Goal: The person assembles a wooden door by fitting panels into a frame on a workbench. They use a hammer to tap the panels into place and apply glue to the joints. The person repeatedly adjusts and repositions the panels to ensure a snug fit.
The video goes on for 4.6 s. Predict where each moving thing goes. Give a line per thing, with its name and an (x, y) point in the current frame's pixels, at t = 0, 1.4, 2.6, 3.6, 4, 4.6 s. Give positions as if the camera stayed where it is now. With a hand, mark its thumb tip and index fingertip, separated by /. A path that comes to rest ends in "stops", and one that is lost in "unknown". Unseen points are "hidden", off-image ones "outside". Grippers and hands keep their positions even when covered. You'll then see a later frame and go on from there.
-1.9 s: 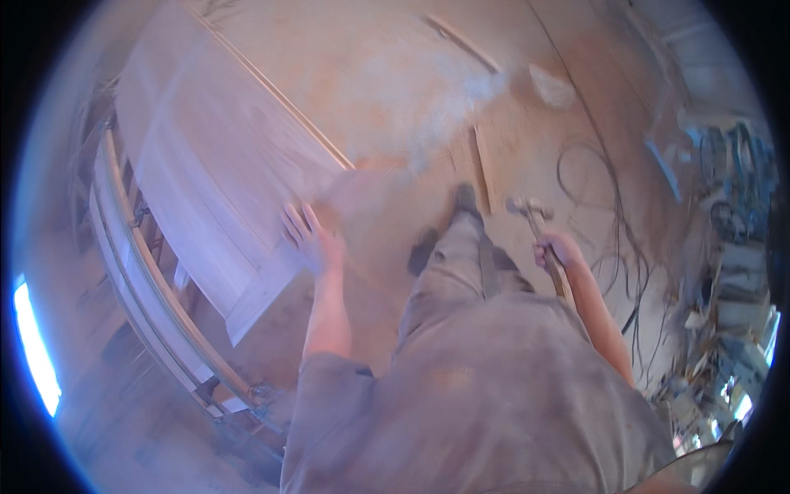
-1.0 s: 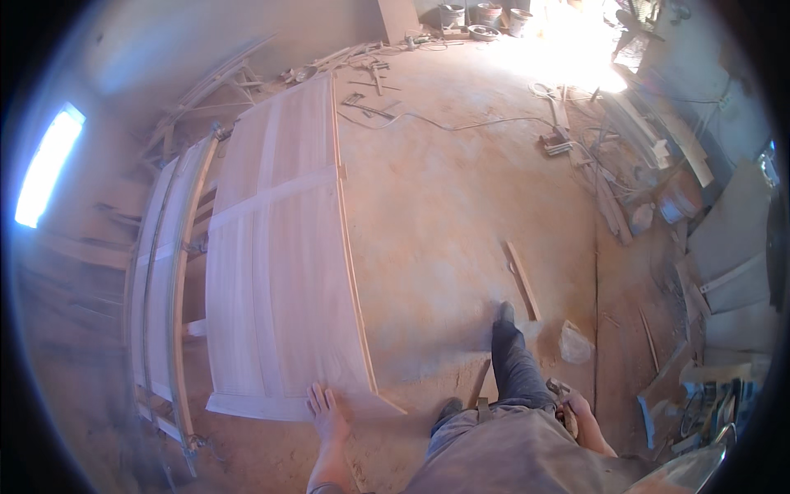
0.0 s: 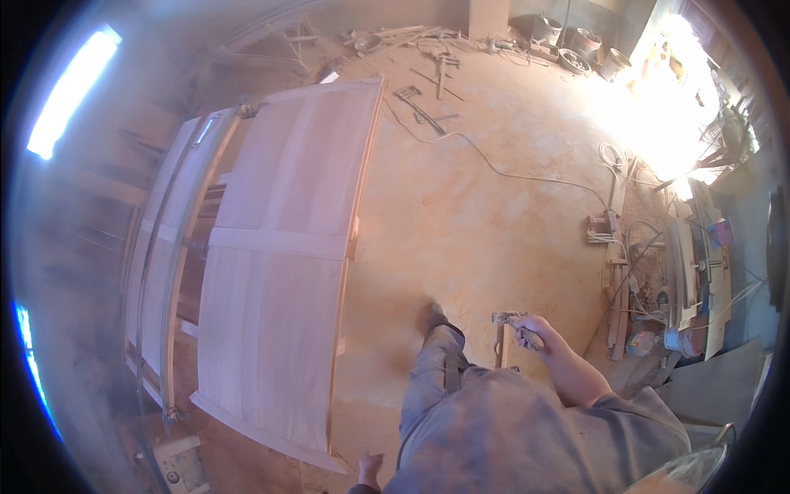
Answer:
claw hammer with wooden handle: (520, 327) (523, 152) (367, 129) stops
left hand: (385, 449)/(375, 444) (412, 256)/(397, 263) (428, 130)/(418, 140) (344, 58)/(346, 63) (326, 57)/(328, 61) (286, 77)/(287, 84)
right hand: (520, 322)/(520, 323) (521, 153)/(523, 156) (465, 87)/(462, 89) (444, 37)/(446, 36) (371, 47)/(373, 49) (262, 33)/(261, 35)

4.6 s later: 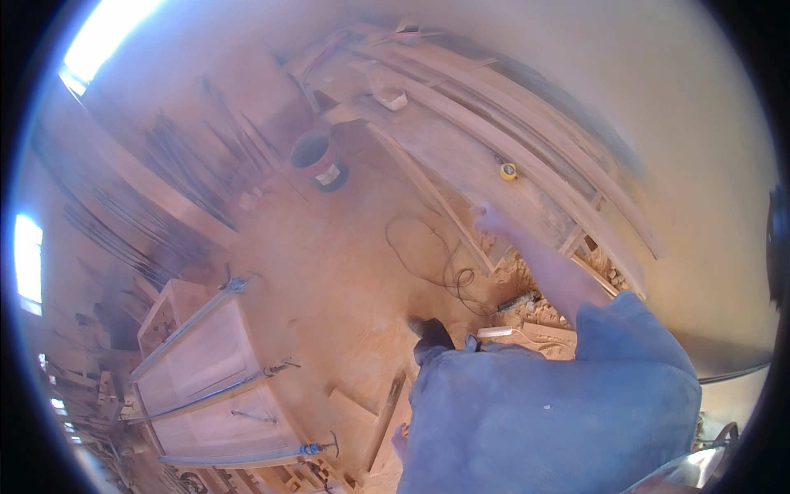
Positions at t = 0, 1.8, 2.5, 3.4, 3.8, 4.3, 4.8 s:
cut plastic glue container: (391, 99) (375, 483) outside outside outside outside outside
glue brush: (369, 95) (357, 472) outside outside outside outside outside
left hand: (412, 425)/(408, 422) (394, 464)/(369, 492) outside outside outside outside outside
right hand: (481, 223)/(477, 216) (361, 457)/(357, 463) outside outside outside outside outside

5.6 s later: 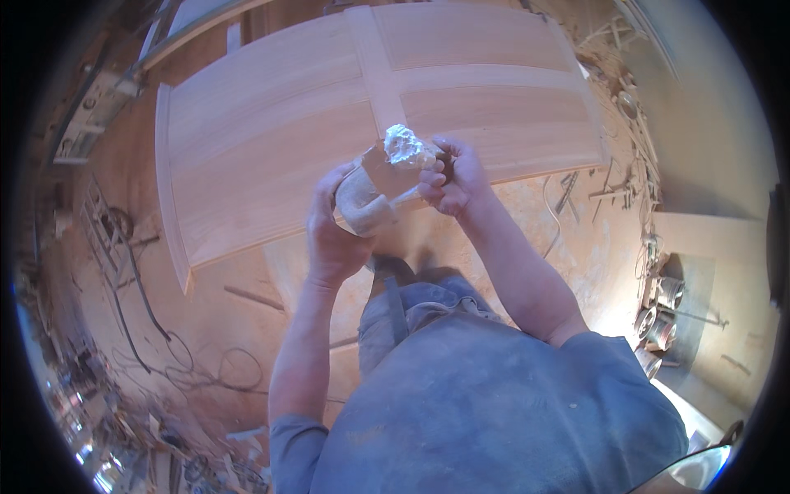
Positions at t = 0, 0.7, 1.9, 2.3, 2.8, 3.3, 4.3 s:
cut plastic glue container: (377, 188) (345, 181) (302, 183) (290, 198) (230, 326) (178, 342) (159, 340)
glue brush: (417, 149) (437, 229) (410, 209) (443, 269) (299, 315) (216, 308) (185, 287)
left hand: (386, 215)/(350, 169) (337, 212)/(316, 174) (294, 212)/(267, 173) (277, 227)/(253, 185) (244, 345)/(212, 314) (184, 361)/(161, 343) (162, 356)/(144, 339)
right hand: (438, 137)/(441, 154) (466, 237)/(459, 240) (406, 216)/(412, 221) (471, 279)/(463, 287) (321, 314)/(311, 322) (234, 307)/(233, 307) (180, 291)/(185, 292)

